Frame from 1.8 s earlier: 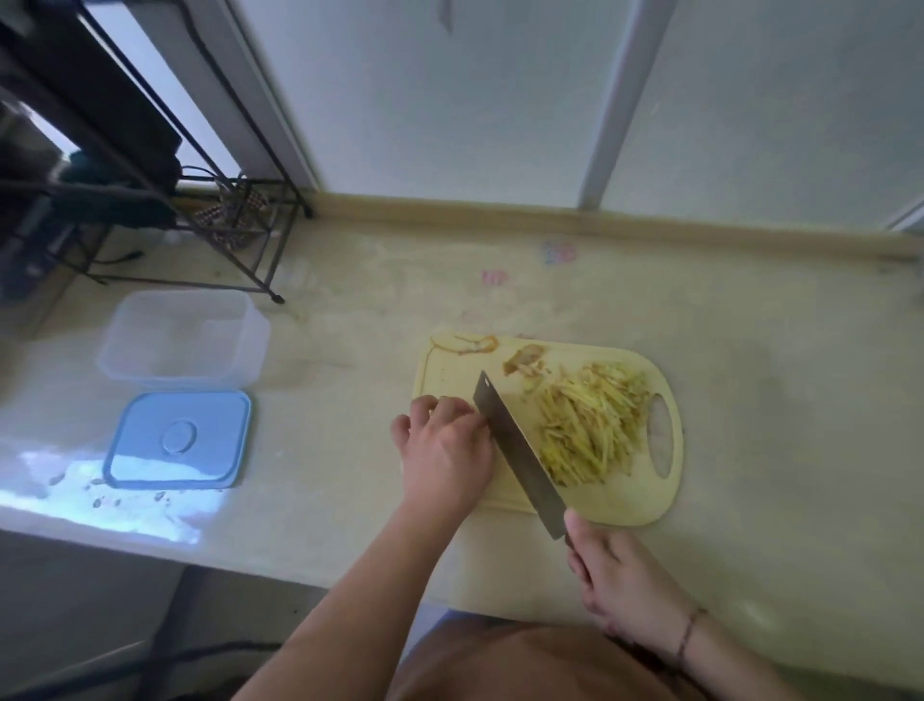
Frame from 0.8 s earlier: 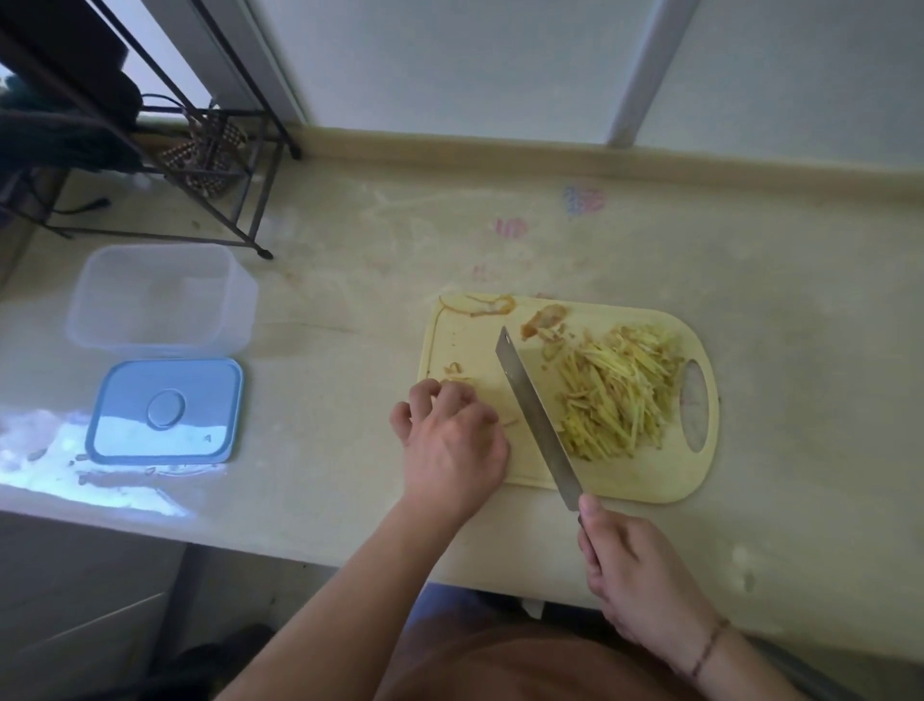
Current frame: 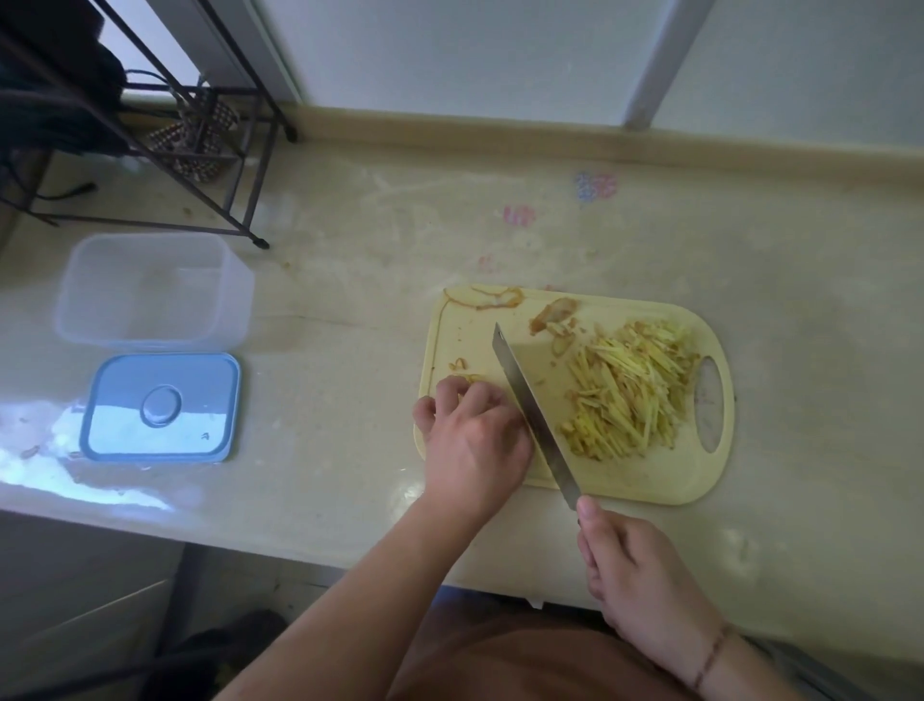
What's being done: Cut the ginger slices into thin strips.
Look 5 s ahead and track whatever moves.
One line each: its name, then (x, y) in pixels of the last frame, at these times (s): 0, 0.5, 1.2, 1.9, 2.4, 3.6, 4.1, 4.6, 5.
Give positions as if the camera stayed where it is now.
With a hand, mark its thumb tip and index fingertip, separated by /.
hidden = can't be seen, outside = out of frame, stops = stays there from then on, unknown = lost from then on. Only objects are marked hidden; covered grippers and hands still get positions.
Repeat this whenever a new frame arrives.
steel kitchen knife: (543, 431) (541, 420) (588, 407) (579, 423) (583, 424) (578, 412) stops
small yellow ginger pieces: (469, 380) (468, 383) (462, 380) (470, 414) (480, 417) (484, 407) (495, 409) (502, 397) (510, 400)
left hand: (518, 427)/(517, 431) (515, 433)/(516, 435) (508, 433)/(517, 410) (462, 396)/(463, 385) (499, 394)/(506, 380) (485, 372)/(489, 370) (485, 382)/(497, 381) (480, 372)/(484, 381) (498, 374)/(490, 385)
right hand: (579, 504)/(602, 564) (582, 492)/(603, 556) (623, 468)/(641, 548) (617, 509)/(634, 566) (615, 506)/(637, 568) (611, 489)/(622, 554) (616, 488)/(624, 557) (619, 483)/(626, 556) (620, 492)/(628, 554)

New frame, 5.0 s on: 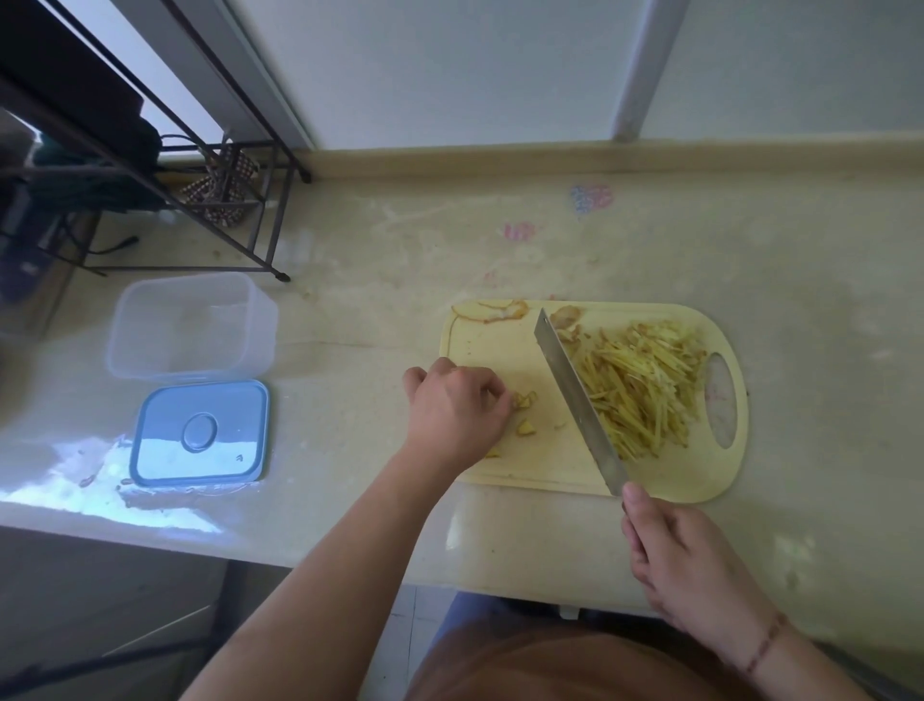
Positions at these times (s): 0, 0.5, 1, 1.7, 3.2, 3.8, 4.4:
steel kitchen knife: (586, 416) (587, 416) (583, 416) (577, 418) (609, 412) (611, 411) (618, 408)
small yellow ginger pieces: (520, 408) (526, 407) (505, 416) (501, 418) (529, 397) (534, 401) (535, 388)
left hand: (507, 383)/(501, 395) (519, 400)/(511, 392) (459, 412)/(469, 398) (454, 439)/(472, 416) (513, 387)/(505, 385) (513, 401)/(517, 396) (508, 376)/(509, 371)
right hand: (625, 488)/(644, 552) (627, 488)/(643, 550) (624, 482)/(643, 552) (616, 479)/(638, 553) (646, 491)/(663, 558) (653, 494)/(666, 555) (656, 480)/(665, 554)

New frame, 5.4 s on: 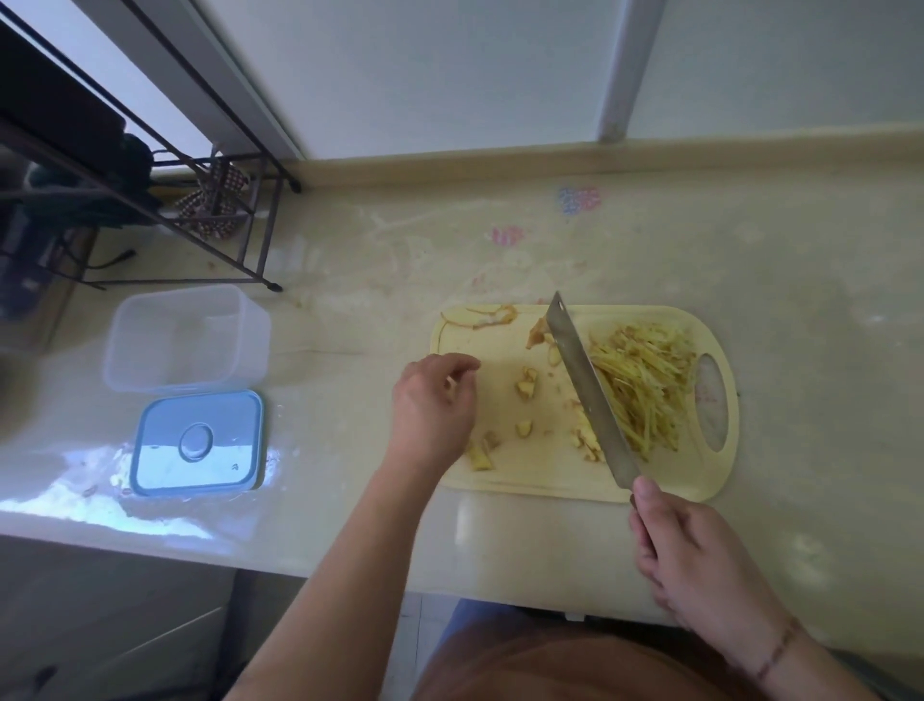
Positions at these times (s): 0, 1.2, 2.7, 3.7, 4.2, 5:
steel kitchen knife: (598, 406) (589, 418) (596, 421) (593, 420) (583, 453) (588, 441)
small yellow ginger pieces: (520, 406) (520, 406) (530, 378) (515, 404) (499, 421) (561, 409)
left hand: (465, 372)/(477, 369) (488, 388)/(496, 383) (534, 370)/(522, 370) (500, 384)/(497, 389) (465, 356)/(464, 355) (554, 398)/(552, 400)
right hand: (633, 476)/(646, 545) (623, 500)/(642, 561) (628, 501)/(657, 564) (631, 500)/(648, 563) (620, 520)/(632, 592) (614, 509)/(629, 581)

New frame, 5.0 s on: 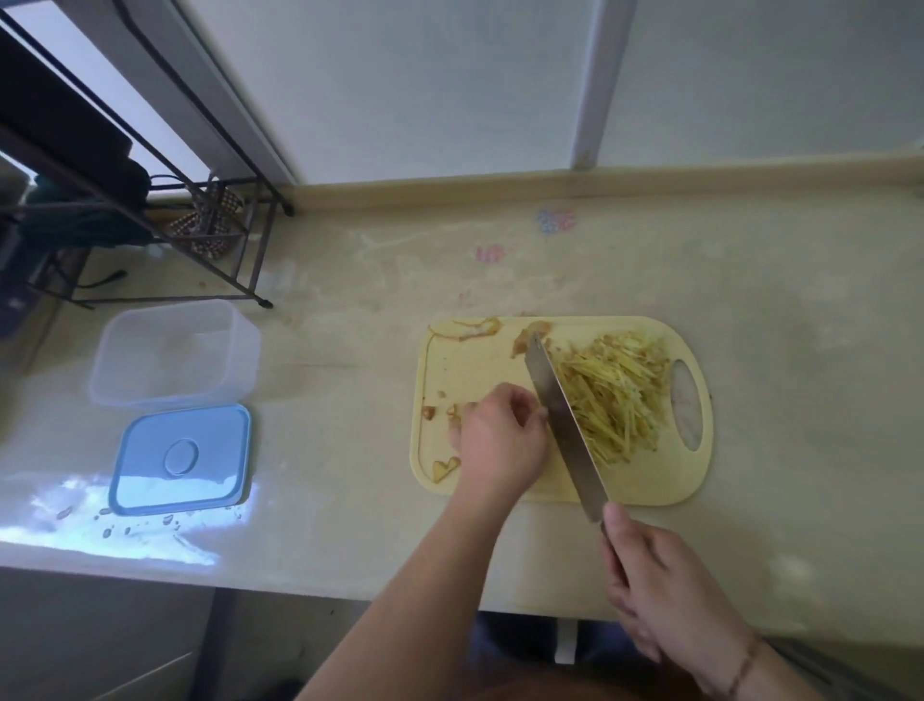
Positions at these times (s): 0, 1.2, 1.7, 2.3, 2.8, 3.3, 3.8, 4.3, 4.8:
steel kitchen knife: (570, 439) (574, 453) (575, 462) (569, 457) (557, 440) (563, 454) (551, 424) (555, 444) (552, 440)
small yellow ginger pieces: (544, 415) (533, 428) stops
left hand: (537, 403)/(536, 404) (523, 409)/(518, 415) (528, 441)/(523, 421) (528, 435)/(531, 432) (523, 439)/(534, 435) (519, 434)/(532, 437) (520, 437)/(535, 434) (513, 437)/(530, 432) (518, 428)/(526, 428)
right hand: (598, 502)/(615, 574) (604, 522)/(617, 594) (608, 531)/(622, 603) (611, 526)/(632, 594) (597, 498)/(613, 573) (607, 519)/(626, 599) (590, 483)/(609, 553) (597, 503)/(611, 583) (602, 504)/(613, 586)

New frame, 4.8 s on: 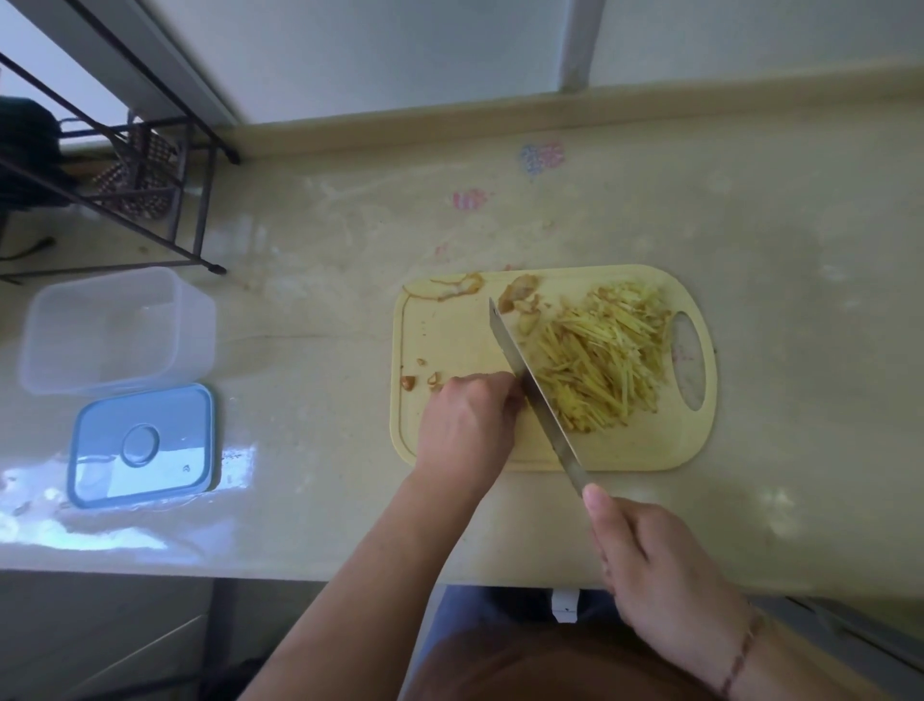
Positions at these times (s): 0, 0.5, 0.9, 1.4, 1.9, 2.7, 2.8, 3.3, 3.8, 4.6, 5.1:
steel kitchen knife: (544, 411) (548, 399) (538, 413) (537, 402) (532, 407) (526, 422) (528, 419) (567, 370) (628, 345) (624, 357) (618, 356)
long narrow ginger slice: (445, 286) (445, 286) (445, 286) (445, 286) (445, 286) (445, 286) (445, 286) (445, 286) (445, 286) (467, 323) (503, 393)
left hand: (506, 395)/(516, 395) (504, 396)/(516, 392) (488, 394)/(503, 388) (490, 397)/(505, 395) (495, 392)/(503, 393) (445, 420)/(464, 412) (446, 422)/(465, 416) (547, 397)/(544, 401) (483, 327)/(475, 328) (429, 318)/(454, 319) (514, 306)/(504, 274)
right hand: (601, 483)/(613, 562) (590, 476)/(618, 550) (585, 487)/(602, 561) (586, 477)/(607, 555) (583, 481)/(599, 555) (576, 487)/(595, 562) (576, 484)/(599, 550) (613, 422)/(633, 508) (694, 409)/(711, 489) (678, 417)/(706, 499) (676, 428)/(693, 511)

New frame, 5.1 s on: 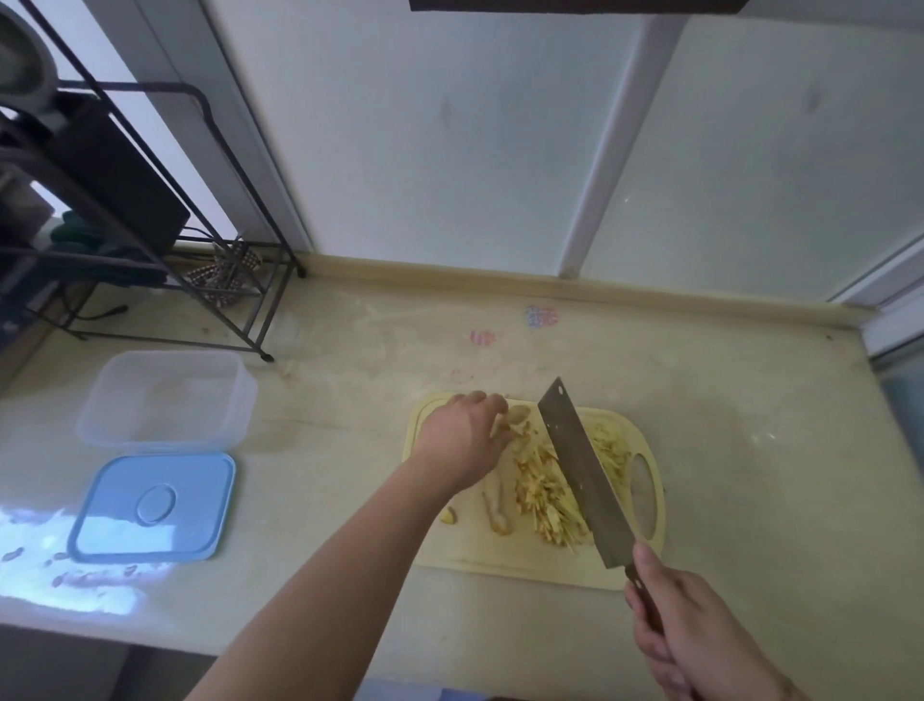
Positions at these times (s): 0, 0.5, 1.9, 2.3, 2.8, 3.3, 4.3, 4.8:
steel kitchen knife: (591, 484) (612, 485) (586, 496) (581, 498) (552, 512) (552, 514) (538, 511) (532, 512)
long narrow ginger slice: (495, 504) (495, 504) (495, 504) (495, 504) (506, 481) (506, 506) (497, 509) (497, 509)
brown-skinned ginger slice: (511, 419) (518, 429) (451, 439) (446, 437) (440, 434) (440, 434) hidden hidden
left hand: (511, 430)/(505, 402) (501, 439)/(511, 429) (439, 433)/(443, 429) (452, 445)/(460, 441) (507, 495)/(509, 490) (501, 488)/(494, 499) (491, 449)/(491, 452) (494, 471)/(493, 461)
right hand: (630, 546)/(641, 620) (652, 550)/(660, 624) (628, 558)/(642, 627) (622, 558)/(638, 627) (587, 565)/(609, 636) (584, 569)/(603, 636) (559, 568)/(565, 639) (551, 574)/(548, 647)

